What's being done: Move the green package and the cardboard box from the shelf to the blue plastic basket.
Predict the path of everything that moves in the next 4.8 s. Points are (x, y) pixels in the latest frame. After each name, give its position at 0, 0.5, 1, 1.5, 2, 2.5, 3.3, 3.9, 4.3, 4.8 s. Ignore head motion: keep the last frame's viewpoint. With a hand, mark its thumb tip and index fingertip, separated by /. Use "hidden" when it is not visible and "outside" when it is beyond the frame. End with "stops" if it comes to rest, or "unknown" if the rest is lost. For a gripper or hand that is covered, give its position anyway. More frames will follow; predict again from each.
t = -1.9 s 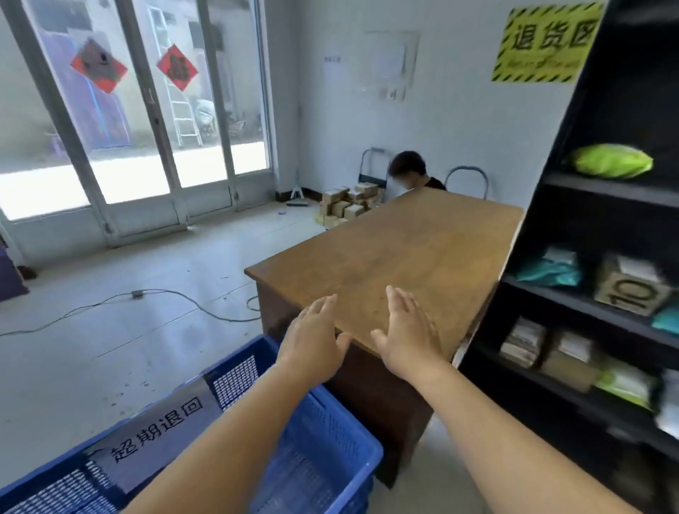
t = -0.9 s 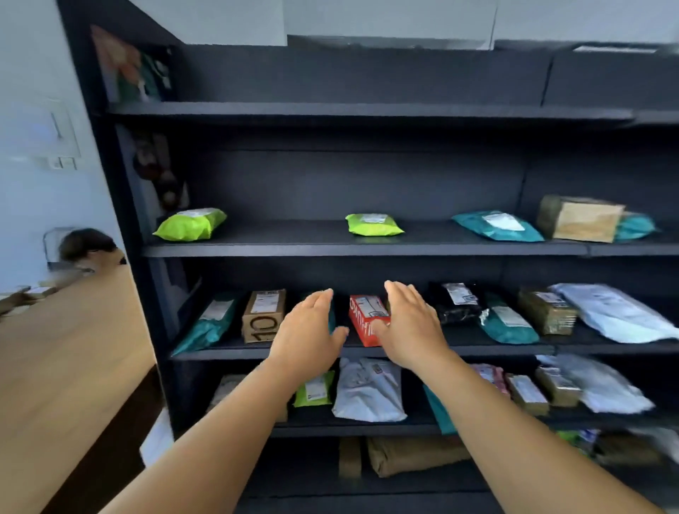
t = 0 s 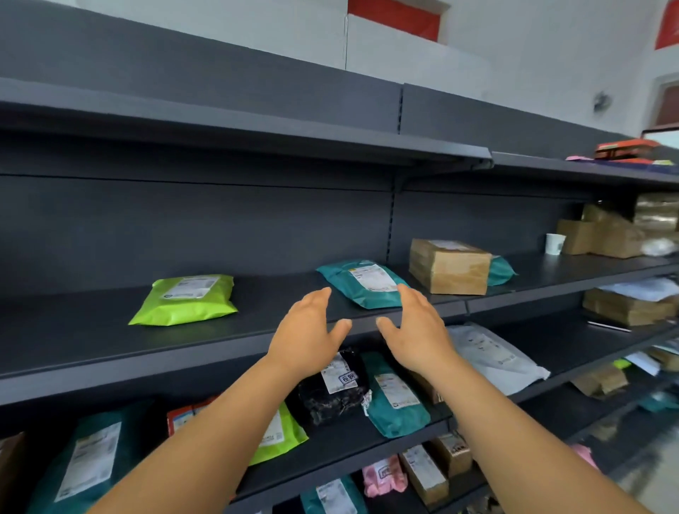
teal mailer bag with white label: (367, 283) (372, 281) (368, 281) (374, 260) (366, 281) (366, 284) (366, 284) (366, 284) (366, 284) hidden
taped brown cardboard box: (450, 266) (450, 266) (450, 266) (450, 266) (450, 266) (450, 266) (437, 269) (417, 252) (387, 302) hidden
left hand: (348, 317)/(326, 280) (379, 290)/(350, 269) (376, 292)/(349, 266) (379, 288)/(358, 254) (376, 290)/(347, 281) (427, 267)/(397, 240) (456, 271)/(429, 240) (444, 267)/(421, 226) (433, 342)/(396, 279) unknown
right hand: (378, 313)/(401, 279) (387, 283)/(399, 263) (382, 284)/(384, 263) (400, 275)/(399, 249) (397, 290)/(385, 271) (434, 249)/(442, 224) (467, 254)/(469, 238) (459, 248)/(454, 222) (459, 299)/(436, 249) unknown

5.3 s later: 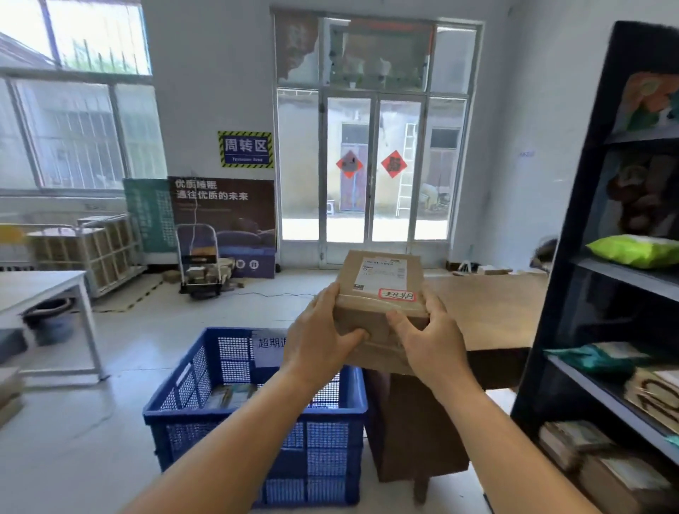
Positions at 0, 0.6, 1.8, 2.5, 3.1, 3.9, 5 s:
taped brown cardboard box: (381, 307) (271, 286) (290, 317) (297, 370) (293, 398) (291, 400) (283, 310)
left hand: (367, 328)/(342, 276) (263, 279)/(252, 274) (289, 314)/(282, 316) (292, 369)/(286, 369) (286, 403)/(283, 399) (285, 413)/(286, 401) (325, 297)/(325, 287)
right hand: (391, 304)/(417, 274) (277, 284)/(292, 272) (293, 316)/(298, 309) (301, 373)/(302, 366) (295, 407)/(298, 397) (292, 414)/(300, 398) (328, 297)/(344, 287)

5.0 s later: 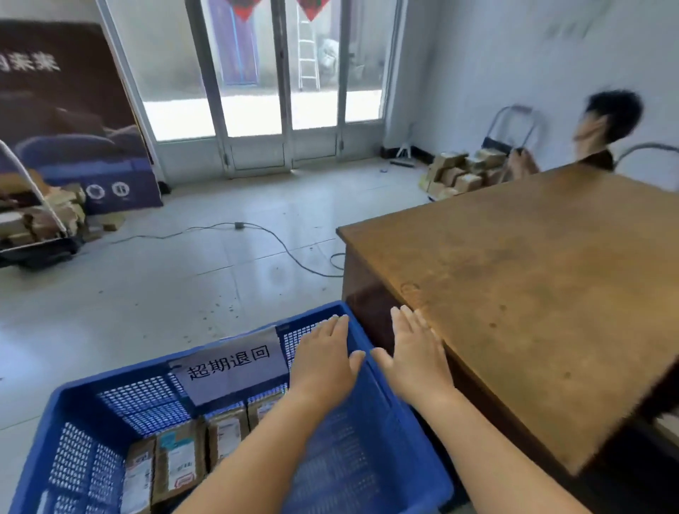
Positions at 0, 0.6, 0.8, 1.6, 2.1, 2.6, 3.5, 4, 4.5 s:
left hand: (363, 342)/(345, 305) outside outside unknown
right hand: (372, 339)/(397, 299) outside outside unknown

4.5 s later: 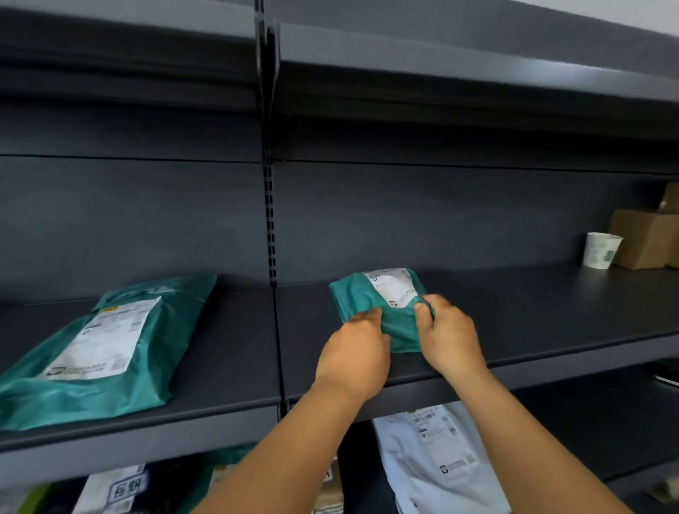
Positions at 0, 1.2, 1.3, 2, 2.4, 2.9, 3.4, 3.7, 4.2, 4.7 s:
small puffy teal mailer bag: (382, 306) outside hidden hidden hidden hidden hidden hidden hidden hidden
right hand: (421, 302)/(419, 302) outside unknown

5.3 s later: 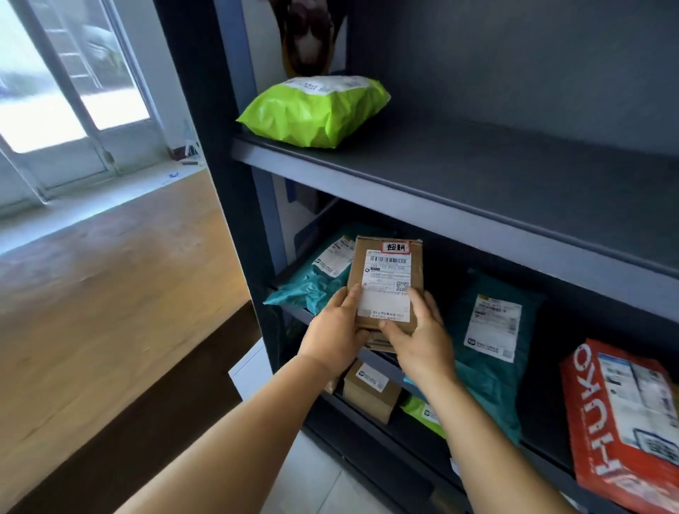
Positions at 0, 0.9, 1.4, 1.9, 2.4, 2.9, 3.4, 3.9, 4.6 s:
cardboard box marked 10: (385, 289) outside hidden outside outside outside outside outside outside
left hand: (369, 326)/(358, 275) outside unknown
right hand: (384, 319)/(406, 284) outside unknown

